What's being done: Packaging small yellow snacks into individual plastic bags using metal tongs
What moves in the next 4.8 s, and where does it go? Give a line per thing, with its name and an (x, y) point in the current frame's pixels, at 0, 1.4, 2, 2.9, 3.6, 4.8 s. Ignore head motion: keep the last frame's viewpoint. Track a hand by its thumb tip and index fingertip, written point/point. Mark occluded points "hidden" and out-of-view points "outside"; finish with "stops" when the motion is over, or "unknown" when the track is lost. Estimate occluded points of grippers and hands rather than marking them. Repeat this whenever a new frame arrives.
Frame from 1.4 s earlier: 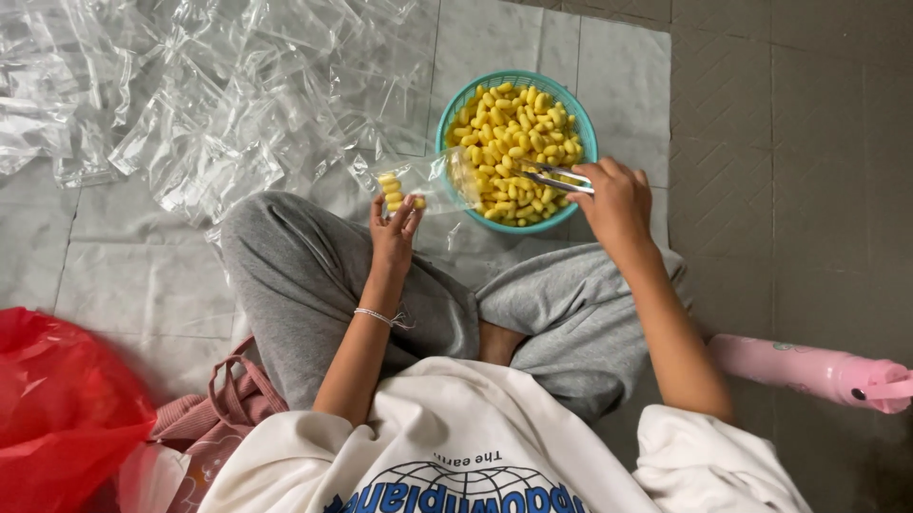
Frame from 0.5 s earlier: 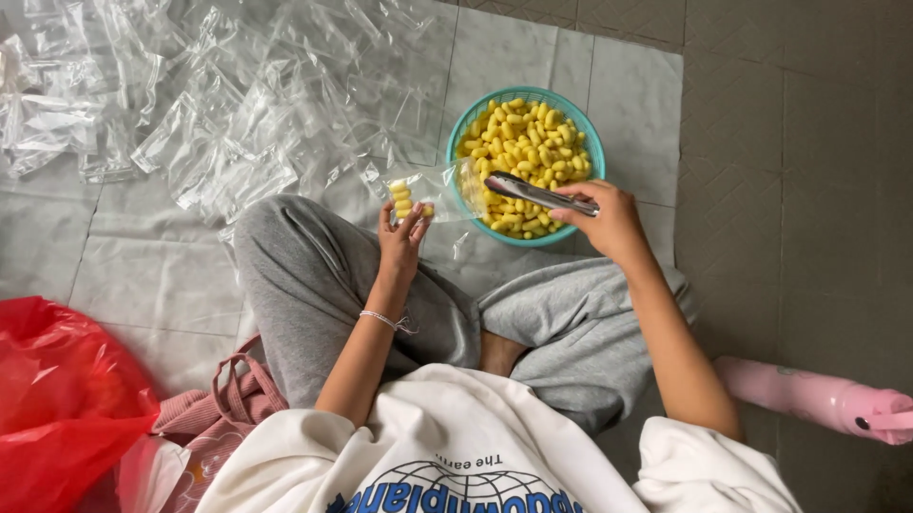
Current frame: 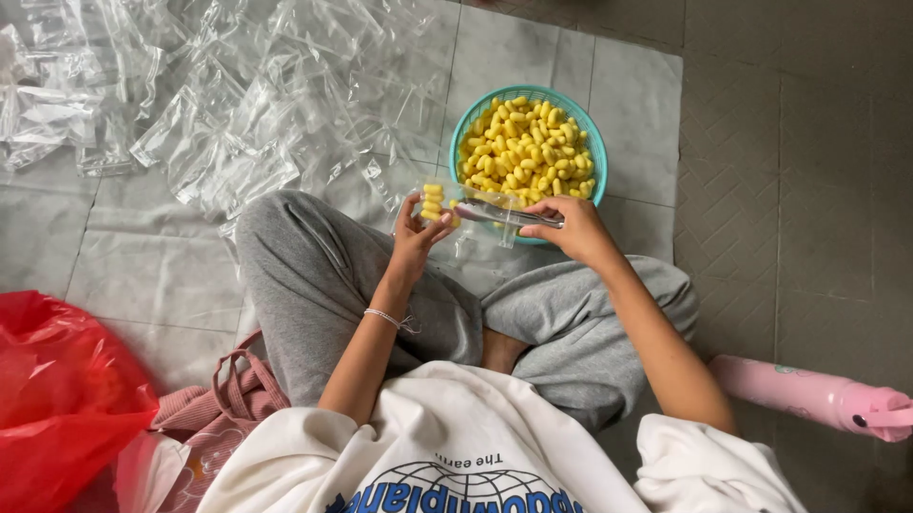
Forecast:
metal tongs: (508, 215) (493, 208) (487, 213) (525, 170) (531, 200) (503, 225)
clear plastic bag with yellow snacks: (465, 211) (462, 206) (454, 208) (435, 194) (435, 197) (458, 211)
left hand: (451, 215)/(430, 193) (443, 212)/(427, 198) (433, 208)/(420, 203) (416, 198)/(403, 197) (420, 197)/(409, 196) (444, 210)/(433, 204)
right hand: (522, 234)/(525, 210) (517, 224)/(518, 200) (511, 225)/(513, 205) (539, 190)/(549, 166) (536, 222)/(549, 199) (512, 246)/(523, 224)

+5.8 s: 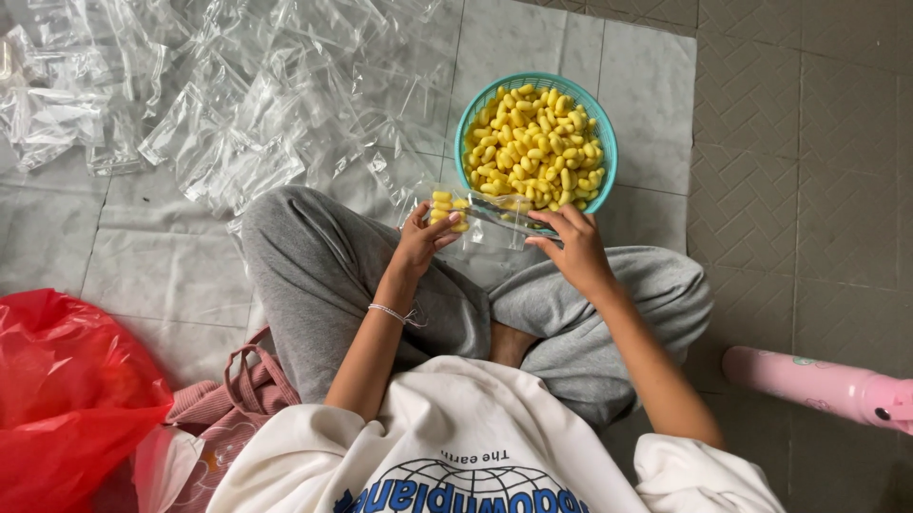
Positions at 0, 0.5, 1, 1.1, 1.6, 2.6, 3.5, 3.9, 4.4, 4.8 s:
metal tongs: (514, 218) (512, 215) (510, 218) (511, 218) (519, 227) (570, 215) (504, 148) (504, 146) (516, 130) (542, 183)
clear plastic bag with yellow snacks: (475, 217) (476, 213) (472, 214) (475, 215) (475, 217) (454, 207) (435, 194) (435, 193) (435, 190) (441, 196)
left hand: (458, 213)/(444, 206) (458, 211)/(454, 197) (453, 207)/(453, 205) (457, 210)/(455, 208) (456, 210)/(457, 203) (435, 195)/(437, 197) (411, 194)/(416, 185) (412, 194)/(416, 186) stops
right hand: (526, 242)/(530, 213) (533, 238)/(537, 207) (528, 236)/(529, 211) (533, 237)/(532, 212) (544, 248)/(545, 218) (589, 239)/(592, 207) (549, 132)/(529, 133) (541, 130)/(527, 134) (545, 145)/(539, 119) (555, 199)/(560, 173)

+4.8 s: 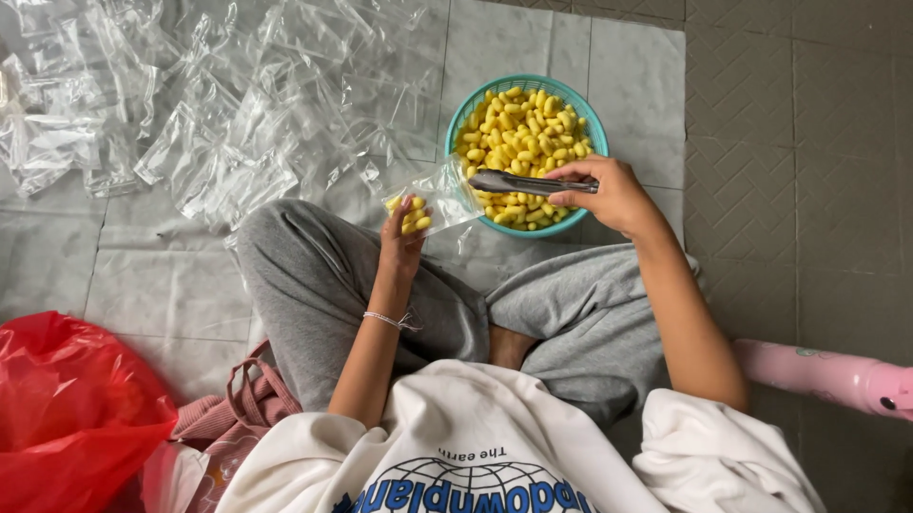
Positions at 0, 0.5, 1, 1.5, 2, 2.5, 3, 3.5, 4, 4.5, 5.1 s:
metal tongs: (532, 184) (503, 205) (506, 210) (495, 211) (507, 210) (503, 217) (502, 216) (561, 164) (533, 173) (529, 181) (538, 178)
clear plastic bag with yellow snacks: (434, 201) (449, 213) (445, 213) (454, 214) (450, 209) (457, 216) (459, 216) (428, 194) (425, 177) (421, 196) (429, 187)
left hand: (409, 196)/(413, 194) (431, 202)/(431, 203) (427, 200)/(426, 207) (439, 203)/(440, 203) (434, 203)/(435, 203) (441, 205)/(439, 207) (442, 205)/(440, 210) (400, 196)/(412, 196) (407, 208)/(394, 192) (378, 193)/(402, 189) (420, 203)/(412, 183)
right hand: (545, 199)/(549, 174) (522, 221)/(521, 196) (522, 224)/(522, 200) (515, 225)/(516, 200) (518, 226)/(522, 203) (523, 228)/(522, 206) (525, 232)/(524, 207) (577, 194)/(589, 164) (548, 196)/(559, 169) (546, 199)/(551, 175) (552, 193)/(558, 175)

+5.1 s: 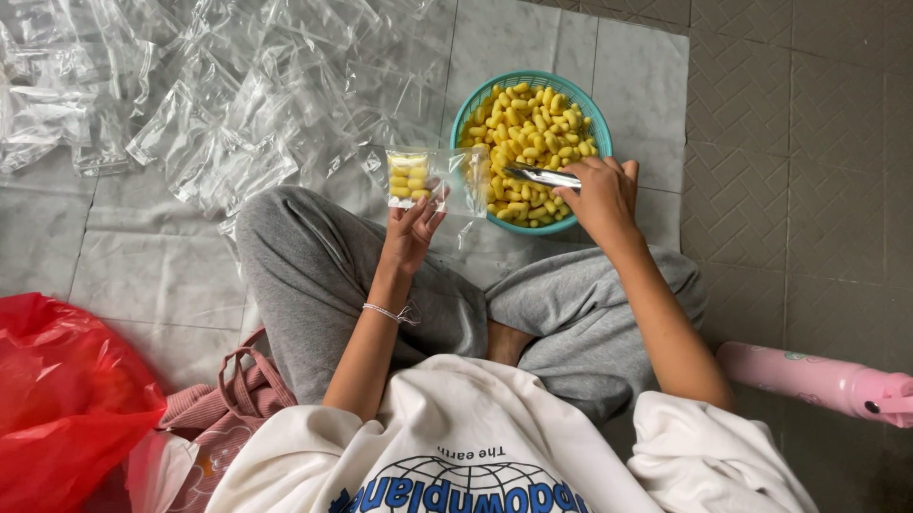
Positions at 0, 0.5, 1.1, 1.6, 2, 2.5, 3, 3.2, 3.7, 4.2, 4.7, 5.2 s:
metal tongs: (545, 177) (541, 178) (554, 181) (559, 194) (549, 187) (526, 172) (537, 180) (536, 185) (534, 188) (534, 193) (497, 207) (512, 201)
clear plastic bag with yellow snacks: (435, 181) (434, 181) (426, 178) (432, 177) (430, 176) (427, 176) (427, 174) (426, 173) (425, 176) (435, 176) (452, 189) (459, 186)
left hand: (426, 197)/(418, 177) (427, 198)/(419, 181) (421, 195)/(405, 183) (428, 197)/(409, 184) (428, 195)/(406, 182) (425, 195)/(403, 183) (424, 199)/(404, 187) (425, 198)/(405, 186) (425, 196)/(402, 183) (431, 201)/(410, 183) (443, 208)/(422, 188) (444, 204)/(432, 188)
right hand: (558, 192)/(565, 175) (553, 195)/(558, 174) (569, 197)/(575, 180) (572, 208)/(575, 193) (565, 207)/(568, 187) (542, 194)/(548, 167) (548, 198)/(553, 178) (543, 204)/(548, 185) (542, 205)/(547, 185) (542, 206)/(546, 187) (511, 220)/(515, 202) (529, 214)/(529, 195)

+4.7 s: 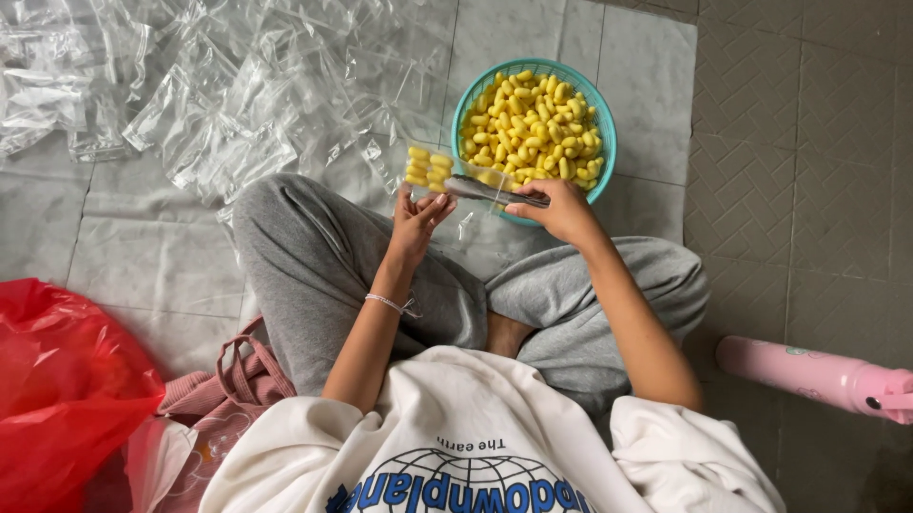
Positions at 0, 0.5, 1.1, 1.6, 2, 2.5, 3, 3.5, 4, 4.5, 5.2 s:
metal tongs: (496, 194) (512, 188) (496, 189) (501, 193) (495, 198) (498, 203) (516, 205) (548, 166) (542, 168) (537, 166) (517, 204)
clear plastic bag with yellow snacks: (451, 175) (458, 173) (449, 173) (446, 171) (443, 174) (436, 171) (430, 171) stops
small yellow snack: hidden hidden hidden hidden hidden hidden hidden hidden hidden (513, 154) (472, 186)
left hand: (442, 195)/(421, 174) (442, 190)/(431, 174) (440, 187)/(427, 178) (437, 185)/(423, 171) (438, 187)/(422, 172) (433, 183)/(417, 167) (428, 182)/(409, 168) stops
right hand: (511, 208)/(515, 189) (529, 201)/(529, 182) (517, 208)/(516, 182) (518, 210)/(520, 188) (510, 213)/(510, 193) (511, 216)/(513, 197) (533, 225)/(540, 200) (559, 191)/(571, 164) (555, 190)/(567, 167) (553, 189)/(564, 166) (531, 228)/(538, 201)

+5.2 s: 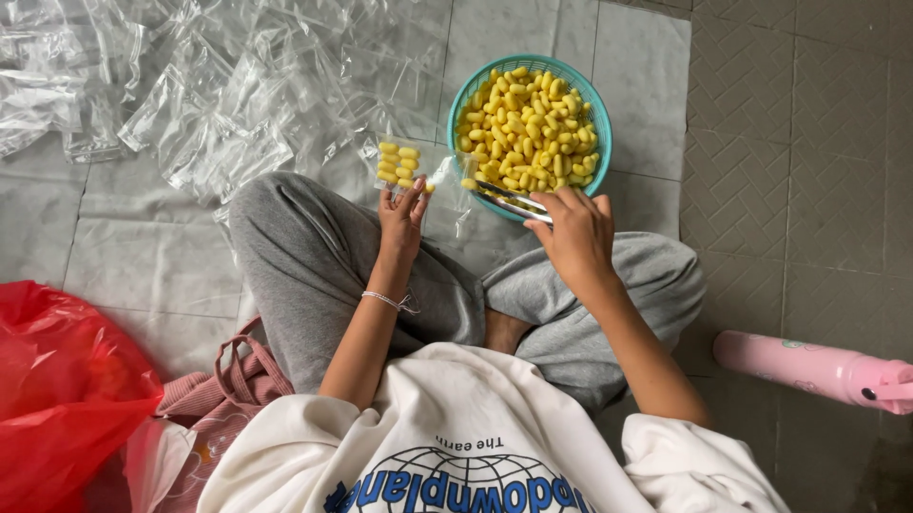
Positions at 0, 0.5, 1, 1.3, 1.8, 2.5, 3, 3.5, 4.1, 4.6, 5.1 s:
metal tongs: (514, 201) (493, 190) (488, 183) (486, 183) (482, 186) (480, 199) (474, 202) (552, 150) (506, 131) (511, 136) (508, 189)
small yellow snack: (469, 184) (437, 173) (434, 172) (430, 175) (427, 175) hidden hidden hidden hidden hidden hidden
small yellow snack: hidden hidden hidden hidden hidden hidden hidden hidden hidden (477, 127) (460, 173)
right hand: (528, 225)/(535, 198) (503, 208)/(503, 183) (502, 207)/(502, 174) (502, 204)/(501, 174) (494, 204)/(495, 180) (495, 213)/(495, 193) (489, 218)/(489, 195) (562, 181)/(575, 155) (522, 151)/(526, 124) (526, 164)/(532, 133) (525, 211)/(525, 182)

